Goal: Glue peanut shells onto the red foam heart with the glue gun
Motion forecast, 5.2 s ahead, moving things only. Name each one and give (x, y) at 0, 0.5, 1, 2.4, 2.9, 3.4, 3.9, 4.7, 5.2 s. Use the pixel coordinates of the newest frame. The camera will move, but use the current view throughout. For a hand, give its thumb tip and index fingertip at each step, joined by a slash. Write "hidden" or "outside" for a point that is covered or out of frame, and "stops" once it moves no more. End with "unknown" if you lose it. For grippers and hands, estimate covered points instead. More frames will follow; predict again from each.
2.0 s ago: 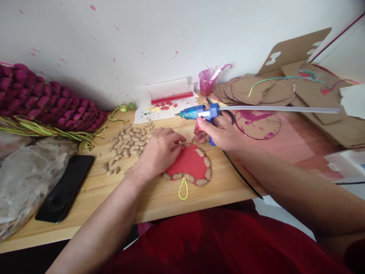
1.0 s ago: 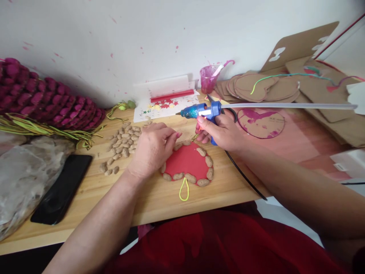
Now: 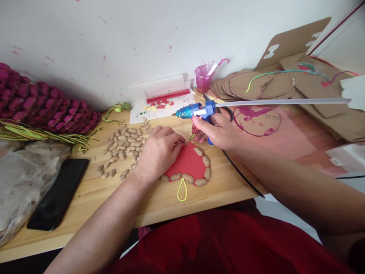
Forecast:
blue hot glue gun: (201, 111) (201, 111) (202, 110) (206, 107) (208, 105) (211, 111) stops
peanut shell: (185, 142) (185, 143) (184, 141) (177, 125) (172, 124) (161, 120) stops
left hand: (181, 142)/(183, 143) (181, 142)/(183, 143) (180, 140)/(182, 140) (173, 127)/(174, 126) (172, 124)/(171, 125) (161, 120)/(162, 129) stops
right hand: (190, 117)/(194, 127) (189, 118)/(194, 128) (189, 116)/(195, 126) (200, 113)/(194, 124) (202, 111)/(193, 121) (199, 123)/(199, 133) (199, 125)/(201, 135) (199, 124)/(201, 136) (200, 121)/(203, 132)

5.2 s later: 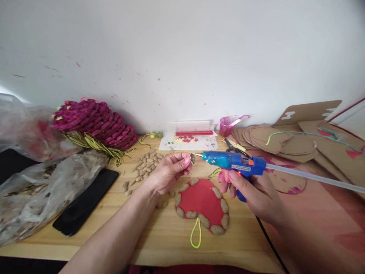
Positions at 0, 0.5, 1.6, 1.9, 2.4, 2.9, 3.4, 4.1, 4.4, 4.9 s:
blue hot glue gun: (237, 163) (236, 163) (234, 167) (233, 167) (234, 166) (234, 166) (229, 155) (224, 158) stops
peanut shell: (192, 159) (193, 159) (187, 154) (187, 155) (187, 154) (187, 155) (201, 167) hidden hidden hidden
left hand: (193, 159)/(189, 164) (192, 160)/(189, 165) (187, 156)/(185, 159) (187, 157)/(184, 160) (186, 156)/(184, 160) (187, 157)/(184, 161) (201, 169)/(198, 167) (204, 182)/(207, 183) (203, 181)/(206, 183) (203, 180)/(204, 181)
right hand: (228, 169)/(228, 178) (226, 169)/(227, 177) (224, 174)/(225, 185) (224, 175)/(225, 186) (224, 174)/(227, 185) (224, 174)/(226, 185) (220, 159)/(219, 168) (214, 159)/(214, 168) stops

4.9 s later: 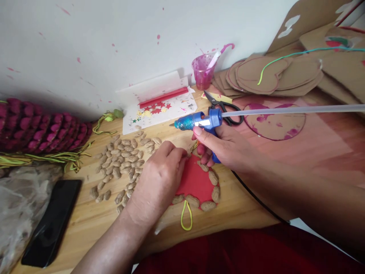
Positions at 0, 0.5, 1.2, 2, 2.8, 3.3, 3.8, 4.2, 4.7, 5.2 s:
peanut shell: hidden hidden hidden hidden hidden hidden (105, 195) (105, 195) (108, 194) (112, 183)
left hand: (184, 157)/(186, 157) (182, 157)/(187, 150) (179, 157)/(185, 154) (181, 155)/(185, 157) (181, 155)/(185, 157) (115, 161)/(121, 166) (102, 197)/(108, 193) (93, 195)/(98, 197) (104, 193)/(109, 192) (112, 185)/(113, 180)

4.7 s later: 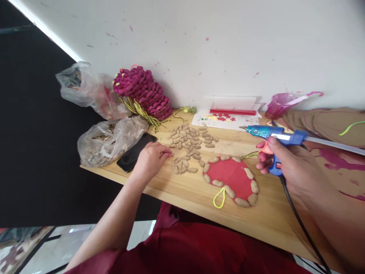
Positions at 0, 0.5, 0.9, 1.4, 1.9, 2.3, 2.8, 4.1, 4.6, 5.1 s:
blue hot glue gun: (278, 137) (285, 135) (307, 133) (290, 142) (287, 144) (287, 144) (285, 144) (282, 147) stops
peanut shell: (171, 155) (188, 147) (232, 121) (227, 131) (228, 133) (228, 133) (228, 133) (225, 128) stops
left hand: (169, 152)/(170, 154) (188, 148)/(185, 146) (234, 125)/(224, 128) (229, 132)/(221, 136) (229, 133)/(224, 135) (228, 133)/(224, 135) (229, 134)/(224, 136) (225, 129)/(220, 132) stops
right hand: (265, 135)/(262, 147) (273, 135)/(264, 147) (300, 138)/(272, 151) (281, 147)/(270, 164) (276, 149)/(270, 166) (274, 149)/(266, 166) (274, 148)/(266, 166) (270, 153)/(265, 169) (267, 155)/(263, 168) (266, 154)/(264, 169)

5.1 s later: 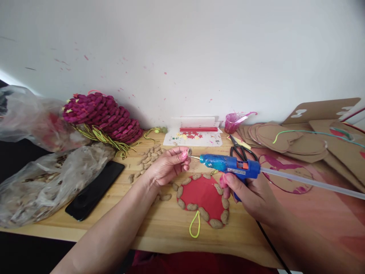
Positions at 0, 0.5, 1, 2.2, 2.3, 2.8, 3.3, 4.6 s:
blue hot glue gun: (233, 166) (233, 165) (243, 154) (245, 149) stops
peanut shell: (190, 153) (190, 153) (192, 155) (214, 178) stops
left hand: (189, 154)/(187, 153) (190, 155)/(186, 156) (191, 154)/(189, 154) (210, 181)/(214, 184) (210, 180)/(213, 184) (209, 178)/(211, 184) (208, 178)/(214, 183) (208, 177)/(213, 181)
right hand: (224, 173)/(226, 186) (223, 172)/(225, 186) (237, 156)/(228, 168) (241, 147)/(233, 164) (242, 146)/(233, 164) (241, 146)/(233, 164) (242, 145)/(234, 164) (239, 146)/(233, 165)

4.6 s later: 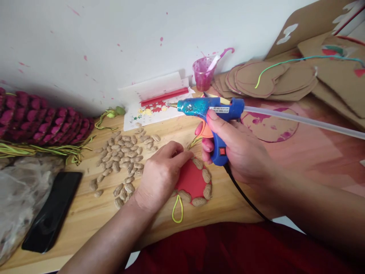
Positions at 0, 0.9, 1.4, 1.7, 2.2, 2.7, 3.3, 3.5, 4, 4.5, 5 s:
blue hot glue gun: (214, 109) (215, 108) (215, 106) (215, 104) (209, 107) (205, 108) (209, 107) (206, 107) (208, 107) (208, 107) (211, 107)
left hand: (181, 155)/(190, 157) (182, 159)/(194, 155) (190, 164)/(195, 159) (190, 165)/(194, 159) (189, 165)/(193, 159) (188, 164)/(192, 162) (185, 166)/(194, 158) (184, 166)/(194, 157) (184, 167)/(194, 158) (183, 164)/(195, 155) (177, 161)/(193, 155)
right hand: (204, 104)/(204, 135) (208, 100)/(205, 132) (203, 107)/(205, 131) (205, 104)/(204, 123) (198, 110)/(204, 124) (196, 109)/(200, 125) (199, 110)/(201, 122) (195, 114)/(198, 122) (193, 119)/(200, 126) (194, 117)/(202, 126) (193, 114)/(204, 125)

